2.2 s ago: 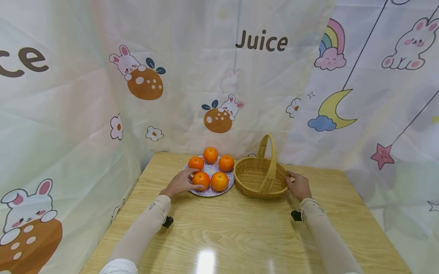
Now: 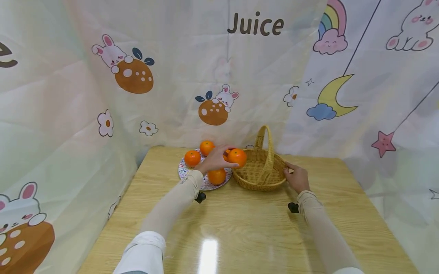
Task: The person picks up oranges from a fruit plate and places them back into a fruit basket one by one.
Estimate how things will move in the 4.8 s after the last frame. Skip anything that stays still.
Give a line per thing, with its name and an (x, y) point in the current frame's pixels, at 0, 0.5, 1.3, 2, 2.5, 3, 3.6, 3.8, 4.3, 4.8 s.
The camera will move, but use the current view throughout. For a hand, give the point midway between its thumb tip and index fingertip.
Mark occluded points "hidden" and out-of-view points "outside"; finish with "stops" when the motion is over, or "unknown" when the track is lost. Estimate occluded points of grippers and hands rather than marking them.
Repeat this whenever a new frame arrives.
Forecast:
orange: (237, 158) (251, 160) (254, 166) (254, 172) stops
left hand: (239, 157) (255, 159) (257, 165) (257, 173) (257, 173) (257, 173) (248, 159) (241, 156) (225, 164) (224, 170)

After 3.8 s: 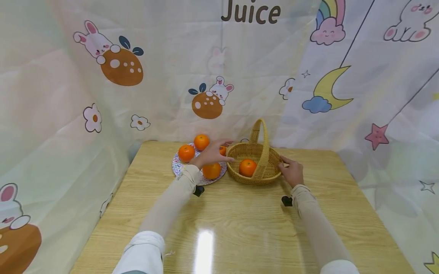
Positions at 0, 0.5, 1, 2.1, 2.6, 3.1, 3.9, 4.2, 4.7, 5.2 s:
orange: (211, 170) (211, 170) (212, 169) (212, 168) (214, 156) (227, 150) (241, 149) (246, 146) (250, 147) (251, 150)
left hand: (236, 151) (220, 159) (219, 165) (219, 167) (220, 155) (233, 148) (247, 147) (252, 145) (255, 145) (257, 148)

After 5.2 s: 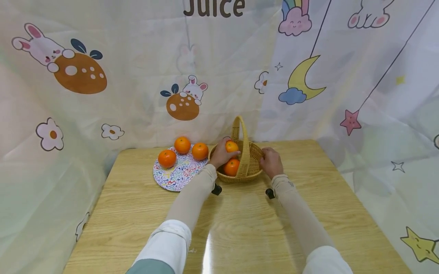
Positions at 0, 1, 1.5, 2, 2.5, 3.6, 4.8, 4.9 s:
left hand: (238, 145) (237, 150) (237, 147) (231, 146) (211, 141) (175, 147) (170, 156) (170, 156)

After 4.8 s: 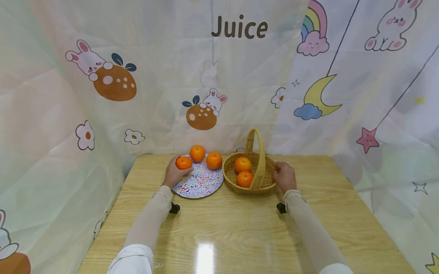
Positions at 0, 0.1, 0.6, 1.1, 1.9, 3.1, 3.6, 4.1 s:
orange: (183, 164) (183, 165) (184, 164) (183, 158) (209, 149) (259, 157) (267, 166) (267, 170)
left hand: (186, 162) (186, 162) (187, 162) (187, 156) (213, 147) (265, 156) (272, 165) (272, 170)

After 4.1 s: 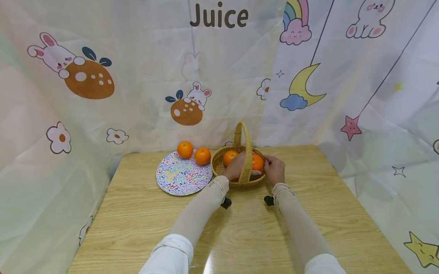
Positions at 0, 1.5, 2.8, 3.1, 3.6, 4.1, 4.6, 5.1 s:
orange: (255, 163) (254, 170) stops
left hand: (260, 163) (258, 168) (230, 151) (218, 150) (202, 152) (199, 153) (205, 152) (205, 154)

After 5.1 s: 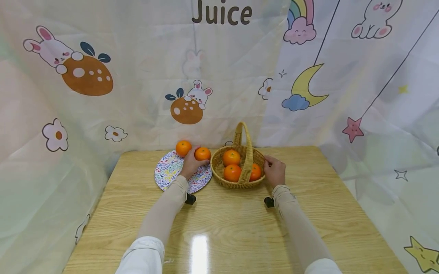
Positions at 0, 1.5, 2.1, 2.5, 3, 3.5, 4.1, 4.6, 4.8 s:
orange: (202, 155) (215, 147) (230, 148) (236, 148) (243, 148) (248, 150) (249, 153) stops
left hand: (205, 153) (218, 145) (234, 147) (241, 146) (248, 146) (253, 148) (253, 151) stops

